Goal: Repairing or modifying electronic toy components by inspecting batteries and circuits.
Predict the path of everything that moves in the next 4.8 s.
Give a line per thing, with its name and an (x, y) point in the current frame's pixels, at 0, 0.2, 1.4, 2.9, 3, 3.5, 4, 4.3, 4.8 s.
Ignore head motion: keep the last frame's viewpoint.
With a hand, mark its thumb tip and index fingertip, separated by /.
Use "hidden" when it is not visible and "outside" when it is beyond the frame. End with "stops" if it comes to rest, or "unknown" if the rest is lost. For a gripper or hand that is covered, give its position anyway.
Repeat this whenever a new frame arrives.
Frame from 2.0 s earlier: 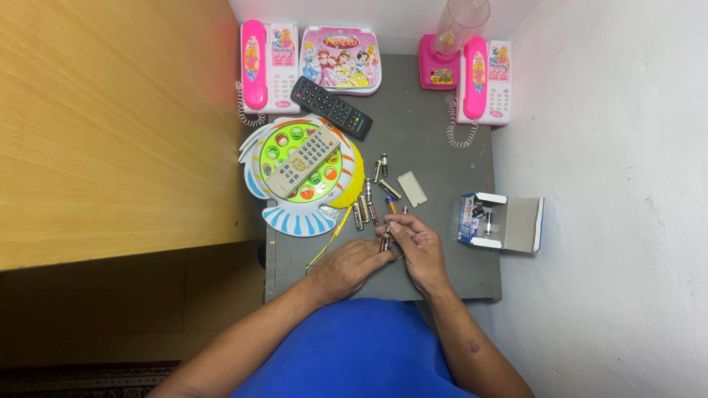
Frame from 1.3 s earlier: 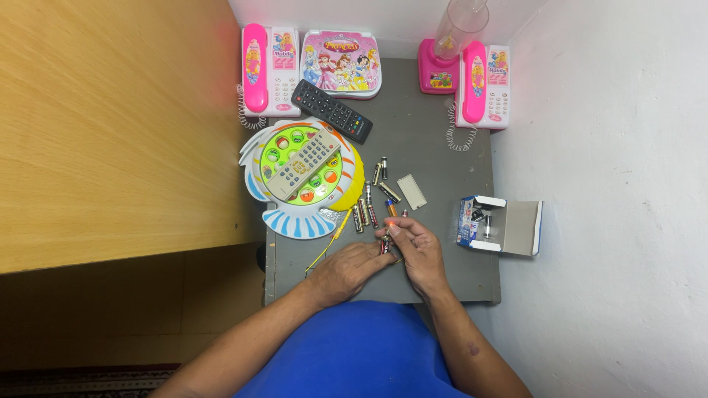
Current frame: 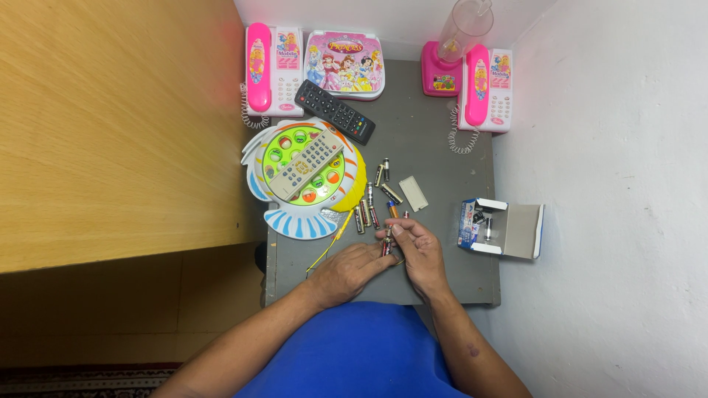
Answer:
red and black AA battery: (386, 245) (386, 245) (386, 246) (396, 175) stops
small test bulb with yellow wire: (391, 231) (390, 231) (390, 231) (408, 146) (408, 145) (403, 153) stops
left hand: (375, 271)/(394, 256) (375, 270)/(395, 256) (375, 271)/(395, 256) (385, 203)/(405, 180) stops
right hand: (397, 227)/(386, 222) (397, 228)/(386, 223) (397, 228)/(386, 222) (416, 144)/(410, 130) (416, 144)/(407, 135) (414, 147)/(403, 139) stops

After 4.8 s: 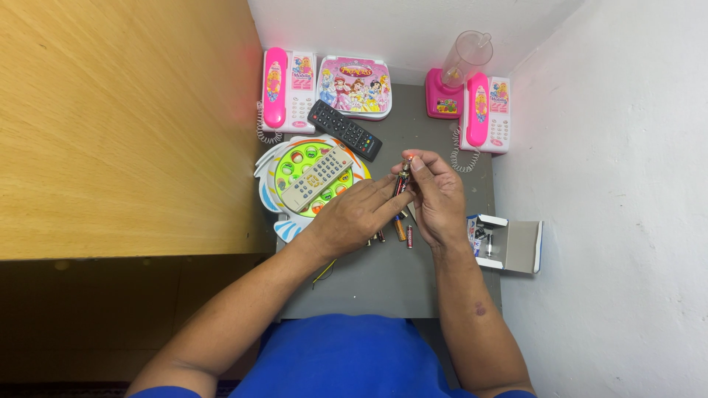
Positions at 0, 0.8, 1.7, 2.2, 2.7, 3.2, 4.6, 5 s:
red and black AA battery: (400, 184) (399, 186) (387, 214) hidden hidden hidden (386, 223) (386, 223)
red and black AA battery: (397, 207) (397, 207) (397, 207) (397, 207) (397, 207) (400, 214) (348, 266) (368, 237)
small test bulb with yellow wire: (407, 164) (405, 165) (421, 289) (419, 288) (419, 289) (418, 292) (413, 295) (415, 276)
left hand: (390, 212)/(412, 187) (389, 212)/(412, 188) (393, 240)/(394, 230) (398, 236)/(394, 228) (396, 208)/(400, 204) (392, 212)/(395, 208) (349, 258)/(359, 249) (366, 233)/(379, 226)
right hand: (417, 161)/(406, 155) (416, 162)/(405, 157) (438, 257)/(436, 248) (427, 256)/(426, 246) (430, 257)/(430, 247) (428, 259)/(427, 249) (424, 259)/(423, 249) (436, 222)/(427, 211)

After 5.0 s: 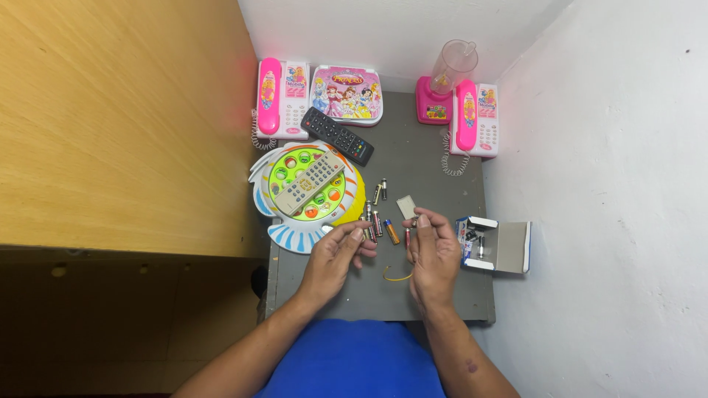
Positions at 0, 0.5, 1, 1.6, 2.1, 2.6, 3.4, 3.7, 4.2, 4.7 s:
red and black AA battery: (361, 238) (373, 247) (373, 245) (387, 199) (396, 196) (395, 197) (395, 195) (395, 195) (374, 221) (352, 236)
small test bulb with yellow wire: (407, 274) (395, 259) (394, 260) (397, 184) (395, 173) (393, 172) (391, 169) (390, 169) (399, 232) (340, 209)
left hand: (358, 233)/(371, 226) (365, 241)/(381, 231) (383, 258)/(385, 236) (387, 229)/(400, 205) (390, 221)/(409, 199) (389, 222)/(405, 201) (387, 223)/(405, 200) (388, 223)/(404, 201) (373, 237)/(377, 216) (354, 245)/(339, 243)
right hand: (425, 220)/(417, 210) (411, 209)/(403, 201) (407, 210)/(401, 201) (411, 180)/(408, 167) (406, 175)/(395, 166) (405, 177)/(393, 170) (403, 177)/(392, 171) (403, 177)/(392, 171) (397, 192)/(397, 187) (370, 220)/(367, 212)

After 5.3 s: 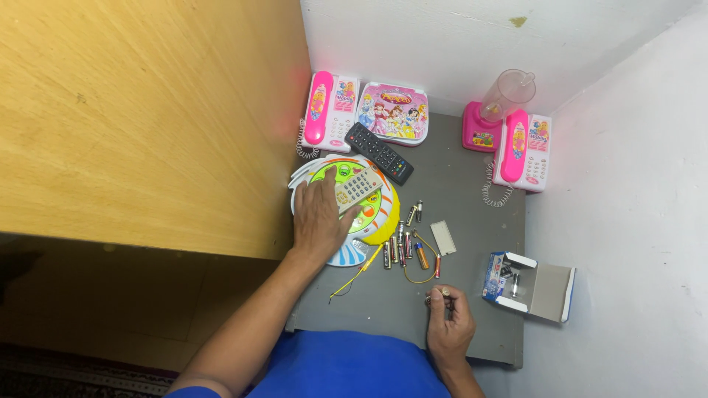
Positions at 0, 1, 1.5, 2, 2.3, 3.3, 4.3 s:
red and black AA battery: (446, 295) (436, 268) (407, 264) (388, 256) (388, 254) (379, 257) hidden
beige remote control: (346, 195) (398, 245) (402, 249) (392, 242) (392, 240) (383, 242) (348, 202)
left hand: (360, 212)/(333, 169) (377, 229)/(412, 242) (381, 235)/(416, 250) (373, 236)/(402, 239) (375, 237)/(401, 242) (369, 240)/(389, 232) (356, 209)/(339, 192)
right hand: (435, 292)/(436, 290) (456, 266)/(444, 259) (412, 279)/(423, 268) (387, 281)/(392, 272) (387, 277)/(392, 268) (381, 276)/(395, 259) (409, 284)/(416, 268)

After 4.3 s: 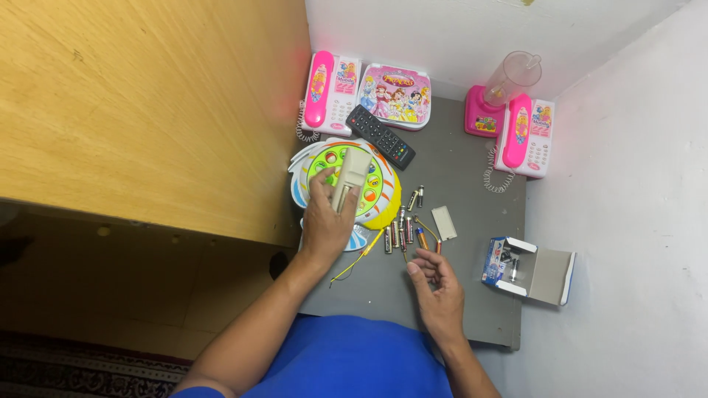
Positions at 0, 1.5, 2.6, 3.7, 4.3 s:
small test bulb with yellow wire: (429, 231) (429, 231) (429, 243) (433, 252) (453, 239)
beige remote control: (350, 186) (340, 175) stops
beige battery cover: (444, 223) (444, 223) (444, 223) (433, 212) (436, 229)
left hand: (358, 191)/(340, 175) (385, 295)/(364, 297) (382, 279)/(388, 258) (389, 256)/(397, 231) (390, 249)/(399, 238)
right hand: (410, 267)/(417, 252) (418, 273)/(421, 271) (430, 251)/(441, 239) (437, 222)/(439, 221) (446, 244)/(456, 227)

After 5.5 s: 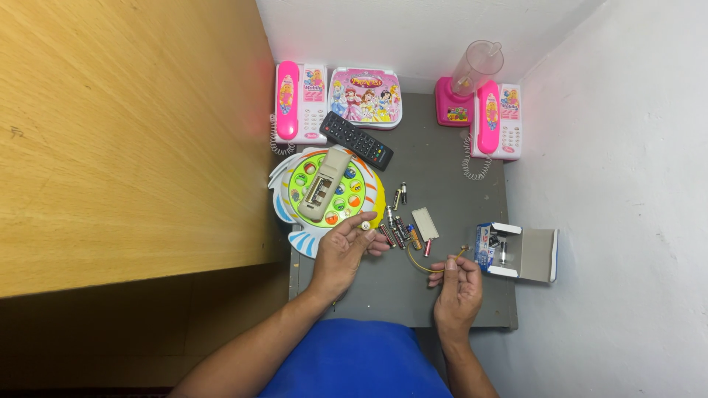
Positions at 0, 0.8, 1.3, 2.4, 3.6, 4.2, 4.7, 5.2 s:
black and gold AA battery: (366, 227) (369, 233) (372, 233) (378, 237) (423, 239) (424, 234) stops
small test bulb with yellow wire: (434, 270) (427, 269) (408, 270) (397, 274) (431, 220) (430, 219) stops
left hand: (373, 233)/(376, 214) (381, 241)/(383, 223) (361, 224)/(382, 219) (382, 239)/(391, 225) (413, 269)/(436, 250) stops
right hand: (451, 264)/(450, 259) (442, 261)/(440, 255) (436, 259)/(430, 251) (421, 252)/(414, 249) (442, 218)/(433, 204) (439, 218)/(428, 205) stops

